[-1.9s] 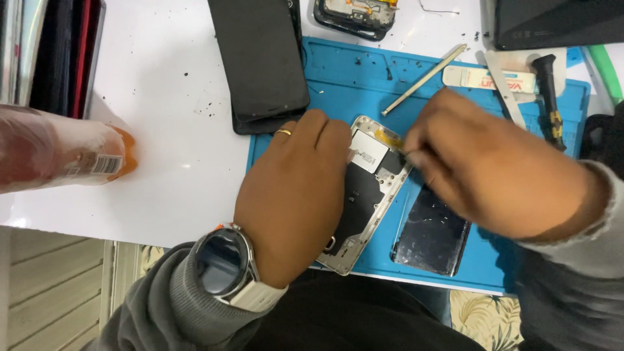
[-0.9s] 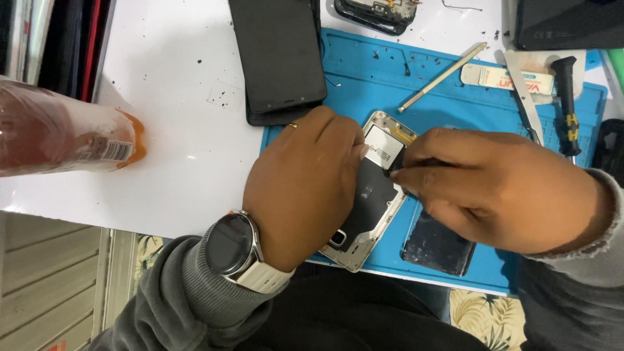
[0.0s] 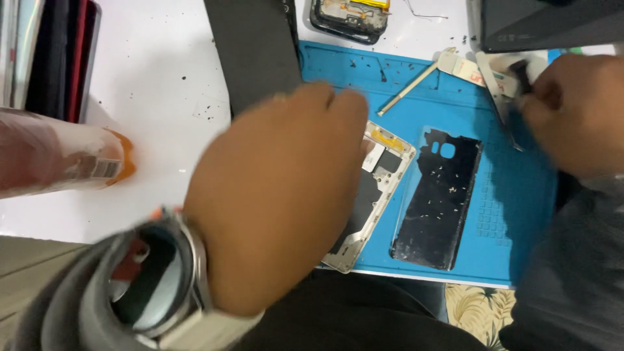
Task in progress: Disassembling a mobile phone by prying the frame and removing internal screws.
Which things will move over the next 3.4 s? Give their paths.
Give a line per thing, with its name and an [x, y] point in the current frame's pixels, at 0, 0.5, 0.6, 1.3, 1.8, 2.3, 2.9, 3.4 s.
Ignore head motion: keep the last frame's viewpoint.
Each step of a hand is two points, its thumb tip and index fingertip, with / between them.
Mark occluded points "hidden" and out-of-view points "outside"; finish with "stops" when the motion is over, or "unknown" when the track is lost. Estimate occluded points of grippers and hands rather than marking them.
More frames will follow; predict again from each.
black and yellow screwdriver: [528, 90] [461, 177] [450, 187] [448, 186] [444, 189] [452, 205] [431, 182] [424, 217]
opened silver-framed phone: [369, 200] [351, 192] [351, 192] [353, 197] [353, 196] [351, 191] [355, 193] [352, 183]
small white cardboard box: [475, 73] [488, 77] stops
left hand: [329, 155]/[335, 142] [359, 92]/[350, 102] [349, 99]/[347, 108] [325, 137]/[337, 137] [330, 127]/[337, 133] [326, 123]/[339, 130] [348, 124]/[336, 132] [360, 111]/[340, 117]
right hand: [526, 94]/[539, 89] [457, 182]/[439, 164] [446, 188]/[431, 170] [441, 190]/[424, 168] [441, 196]/[422, 174] [442, 217]/[413, 192] [434, 205]/[452, 205] [417, 195]/[426, 177]

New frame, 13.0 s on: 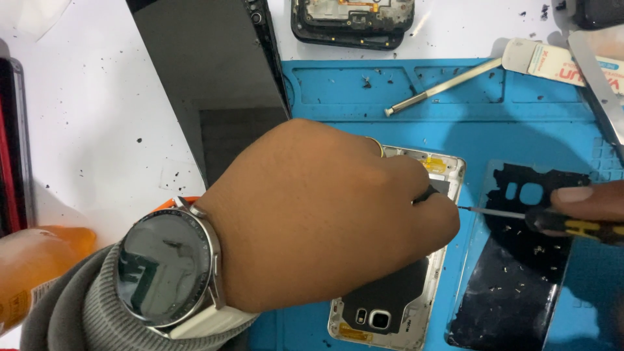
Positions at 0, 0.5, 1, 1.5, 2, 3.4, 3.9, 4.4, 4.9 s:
black and yellow screwdriver: hidden hidden [573, 250] [559, 247] [562, 227] outside [565, 264] [589, 256] [519, 226]
left hand: [359, 219]/[390, 220] [366, 221]/[392, 223] [364, 225]/[395, 220] [378, 225]/[398, 224] [394, 230]/[389, 227] [426, 247]/[402, 218] [428, 245]/[400, 218] [430, 244]/[410, 217] [427, 242]/[402, 217]

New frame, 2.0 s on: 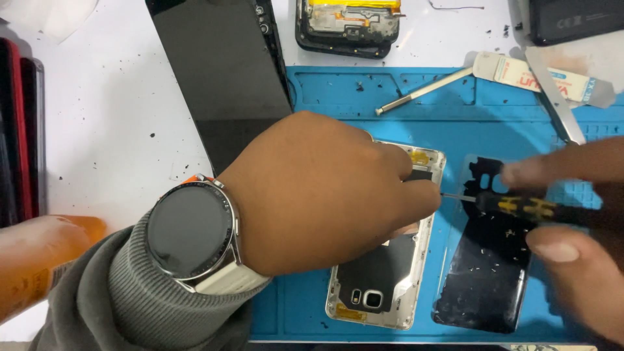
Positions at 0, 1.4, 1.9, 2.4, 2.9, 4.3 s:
black and yellow screwdriver: [528, 209] [570, 226] [522, 219] [537, 206] [492, 206] [527, 215]
left hand: [384, 211]/[380, 207] [413, 222]/[391, 198] [414, 221]/[389, 198] [415, 220]/[399, 197] [413, 219]/[391, 197] [363, 187]/[367, 195]
right hand: [526, 221]/[519, 162] [543, 259]/outside [513, 253]/[584, 196] [546, 250]/outside [477, 228]/[499, 219] [568, 187]/[512, 192]

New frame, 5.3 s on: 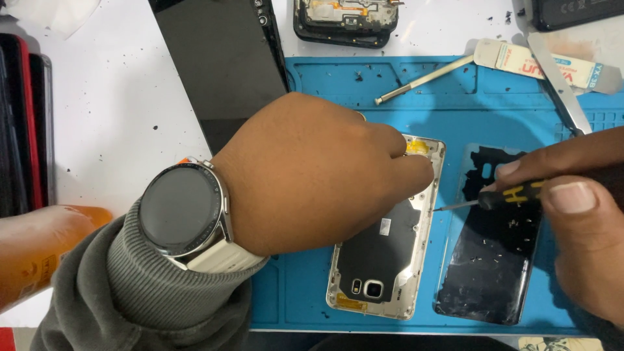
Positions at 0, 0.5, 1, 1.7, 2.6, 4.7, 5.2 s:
black and yellow screwdriver: [520, 194] [519, 194] [519, 197] [516, 201] [515, 246] [509, 242] [513, 252]
left hand: [360, 184]/[382, 181] [359, 185]/[379, 183] [362, 182]/[378, 183] [361, 183]/[378, 181] [376, 183]/[390, 180] stops
right hand: [555, 168]/[510, 173] [553, 168]/[509, 169] [555, 176]/[511, 169] [557, 188]/[509, 180] [557, 189]/[524, 170] [561, 217]/[552, 241] [522, 253]/[484, 222]

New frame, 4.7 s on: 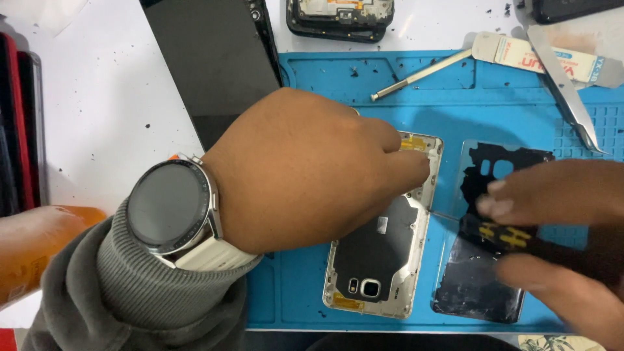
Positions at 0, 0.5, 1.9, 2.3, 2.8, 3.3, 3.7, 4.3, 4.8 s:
black and yellow screwdriver: [509, 238] [513, 247] [541, 231] [547, 228] [532, 255] [506, 245] [508, 243] [512, 286] [513, 287]
left hand: [367, 178]/[378, 179] [369, 180]/[375, 181] [359, 177]/[361, 181] [345, 175]/[354, 183] [358, 184]/[387, 177] [357, 181]/[392, 168] [355, 178]/[386, 171] [356, 179]/[379, 174] [369, 181]/[371, 177]
right hand: [562, 212]/[553, 236] [522, 249]/[484, 217] [551, 201]/[526, 207] [568, 204]/[537, 198] [551, 236]/[513, 214] [522, 236]/[496, 211] [525, 235]/[497, 209] [504, 324]/[474, 242] [500, 300]/[464, 249]

